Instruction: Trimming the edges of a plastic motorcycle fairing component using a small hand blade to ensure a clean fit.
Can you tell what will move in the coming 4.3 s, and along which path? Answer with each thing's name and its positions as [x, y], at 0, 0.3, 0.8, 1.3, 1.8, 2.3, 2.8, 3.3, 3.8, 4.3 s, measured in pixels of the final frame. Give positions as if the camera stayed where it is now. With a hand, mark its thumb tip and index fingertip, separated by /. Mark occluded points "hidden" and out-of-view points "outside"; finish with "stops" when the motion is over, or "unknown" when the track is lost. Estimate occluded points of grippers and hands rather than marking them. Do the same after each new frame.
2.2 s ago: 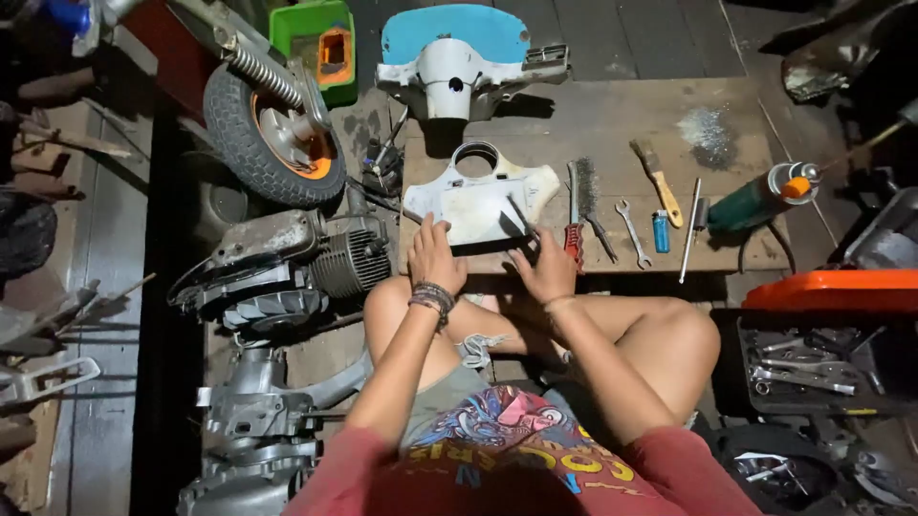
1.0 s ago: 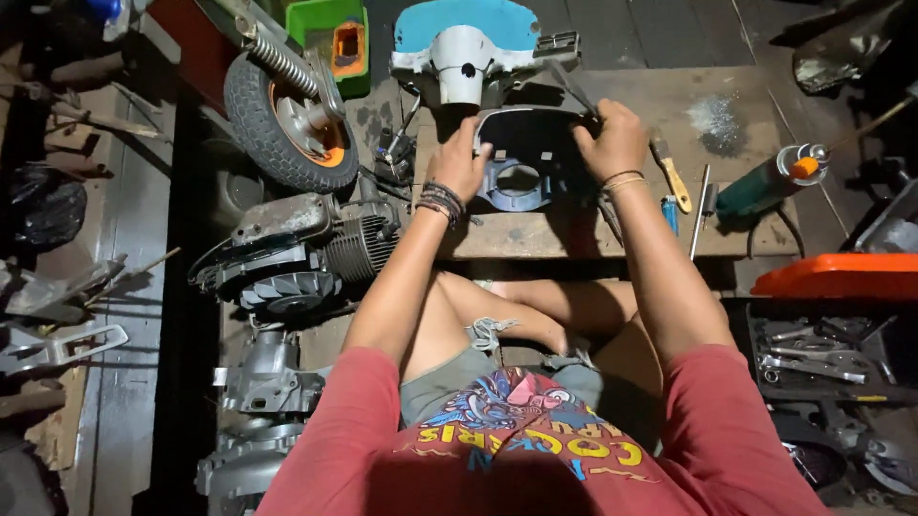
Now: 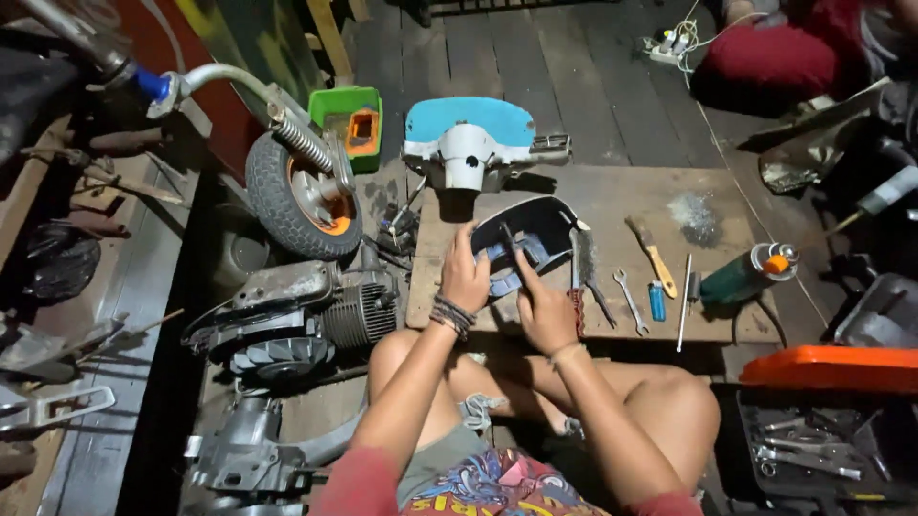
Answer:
white plastic fairing cover: [522, 241] [530, 255] [523, 274] [533, 282] [529, 279] stops
dark flat hand blade: [514, 248] [509, 244] [521, 264] [518, 264] [518, 287] [513, 287] [511, 272] [507, 282] [516, 286] [517, 302]
left hand: [483, 256]/[477, 221] [484, 263]/[486, 240] [492, 275]/[501, 254] [499, 282]/[512, 263] [487, 287]/[502, 268] stops
right hand: [525, 298]/[517, 255] [516, 293]/[511, 251] [526, 301]/[533, 265] [522, 303]/[519, 271] [514, 323]/[524, 295] [513, 321]/[521, 291] [513, 308]/[518, 277] [509, 312]/[515, 283] [520, 325]/[524, 293] [520, 333]/[524, 301]

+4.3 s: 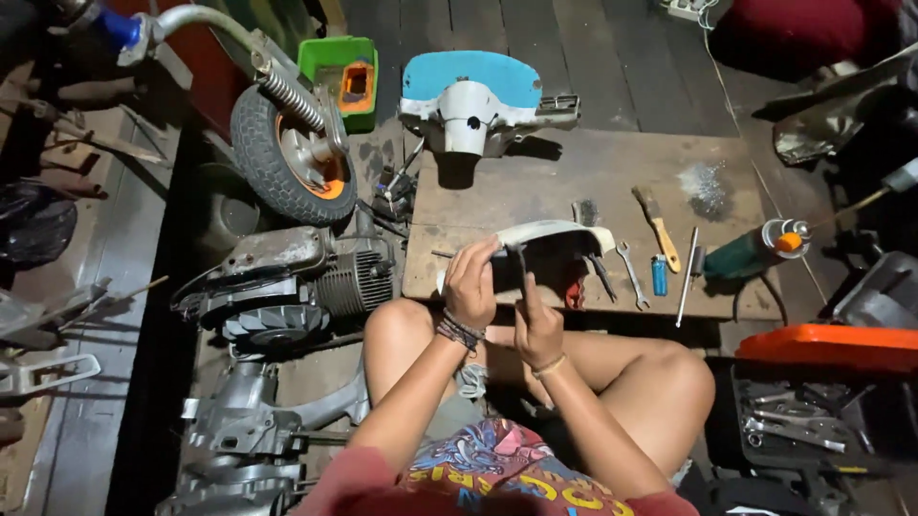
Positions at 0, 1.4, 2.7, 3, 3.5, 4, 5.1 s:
dark flat hand blade: [521, 275] [527, 263] [518, 272] [513, 265] [517, 272] [520, 276] [515, 244]
right hand: [523, 307]/[528, 274] [526, 301]/[536, 271] [518, 308]/[525, 278] [513, 295]/[519, 266] [519, 308]/[526, 278] [522, 314]/[525, 284] [514, 281]/[524, 253]

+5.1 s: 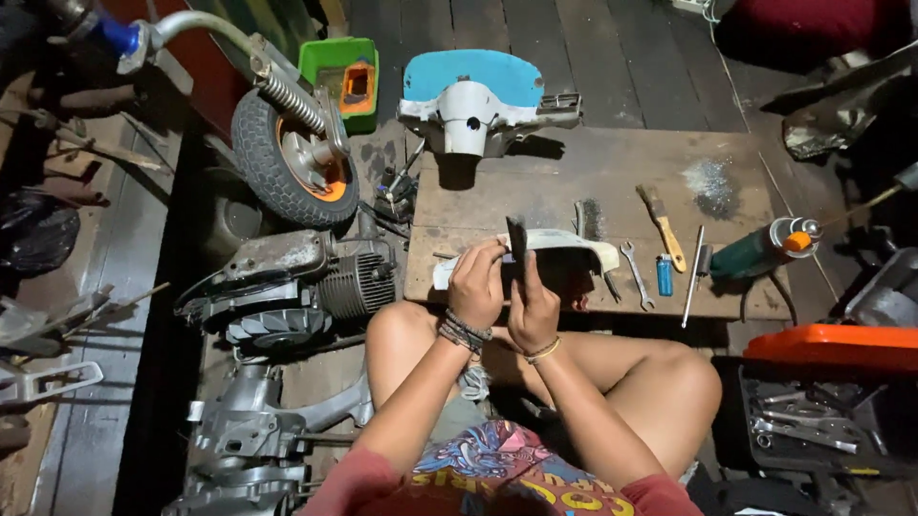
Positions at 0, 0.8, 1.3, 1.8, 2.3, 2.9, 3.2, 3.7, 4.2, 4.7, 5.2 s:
dark flat hand blade: [519, 248] [535, 261] [530, 249] [535, 249] [535, 247] [529, 253] [535, 261] [537, 260] [531, 248] [555, 270] [544, 251]
left hand: [495, 255]/[507, 250] [489, 251]/[513, 239] [489, 252]/[514, 241] [486, 248]/[511, 237] [491, 250]/[516, 241] [493, 252]/[516, 243] [484, 254]/[508, 243] [484, 254]/[508, 247] [498, 249]/[509, 247] [506, 261]/[538, 248] [508, 254]/[533, 242]
right hand: [519, 285]/[529, 256] [528, 298]/[541, 268] [527, 289]/[539, 258] [533, 289]/[545, 259] [533, 284]/[545, 256] [526, 290]/[538, 260] [532, 298]/[544, 270] [536, 301]/[545, 271] [532, 288]/[541, 257] [549, 303]/[562, 276] [538, 288]/[553, 259]

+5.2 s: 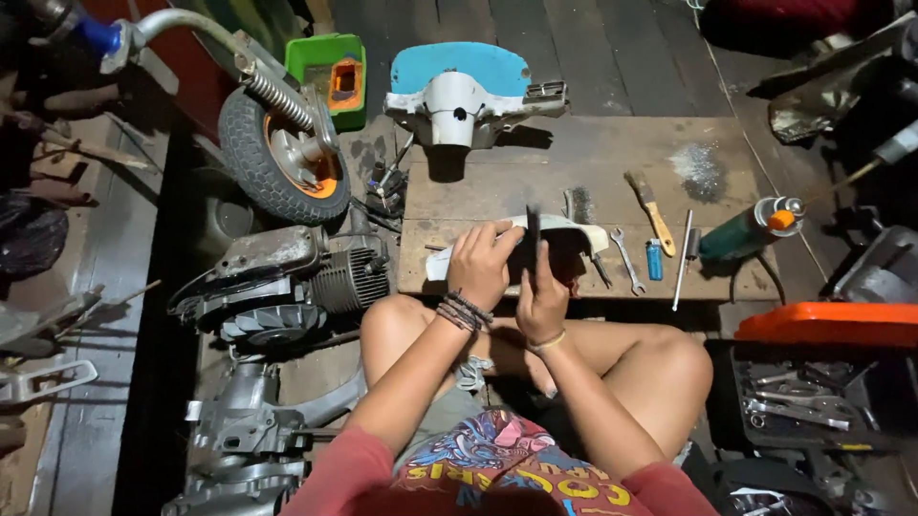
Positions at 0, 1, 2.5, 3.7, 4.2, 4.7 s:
left hand: [498, 241]/[522, 228] [488, 239]/[511, 226] [491, 237]/[506, 236] [480, 235]/[498, 227] [488, 243]/[507, 234] [491, 244]/[509, 236]
right hand: [529, 275]/[543, 245] [524, 268]/[535, 238] [519, 280]/[527, 249] [522, 294]/[533, 265] [526, 292]/[538, 261] [525, 289]/[537, 259]

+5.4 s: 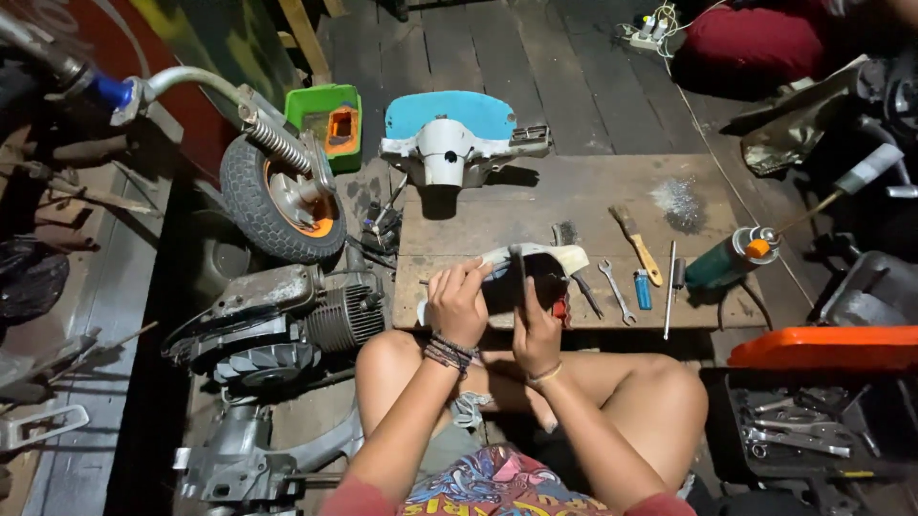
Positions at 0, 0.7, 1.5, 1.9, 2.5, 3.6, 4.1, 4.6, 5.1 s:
dark flat hand blade: [519, 275] [532, 293] [544, 272] [531, 261] [546, 273] [533, 261] [522, 265] [529, 269] [538, 258]
left hand: [476, 274]/[492, 267] [486, 273]/[503, 264] [485, 272]/[502, 265] [502, 266]/[502, 264] [513, 271]/[534, 265] [498, 268]/[521, 263] [486, 271]/[509, 268] [501, 273]/[517, 274] [507, 272]/[524, 268]
right hand: [522, 310]/[530, 281] [531, 330]/[540, 302] [540, 309]/[553, 282] [529, 298]/[539, 270] [542, 308]/[555, 279] [533, 301]/[543, 271] [523, 301]/[533, 273] [527, 306]/[537, 279] [536, 296]/[548, 269]

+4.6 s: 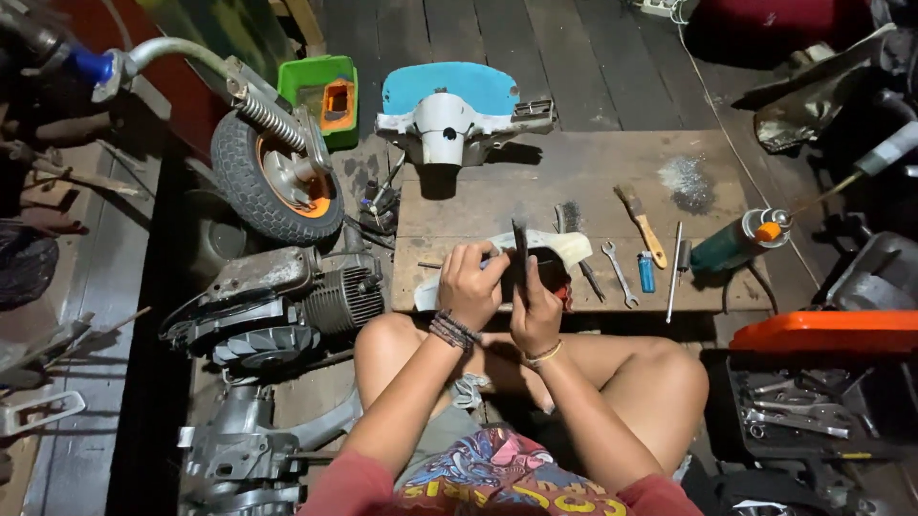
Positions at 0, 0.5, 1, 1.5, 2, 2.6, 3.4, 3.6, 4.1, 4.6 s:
dark flat hand blade: [522, 252] [532, 241] [530, 243] [538, 251] [544, 246] [547, 234] [556, 263] [555, 239] stops
left hand: [493, 257]/[509, 258] [499, 256]/[517, 253] [492, 252]/[508, 245] [494, 250]/[510, 246] [492, 247]/[508, 242] [483, 244]/[499, 239] [490, 246]/[504, 240] [495, 249]/[509, 243] [493, 251]/[511, 247] [496, 256]/[512, 252]
right hand: [521, 290]/[531, 262] [530, 280]/[542, 252] [527, 284]/[539, 256] [532, 288]/[547, 261] [536, 282]/[553, 253] [540, 273]/[554, 245] [546, 295]/[562, 268] [548, 275]/[563, 248] stops

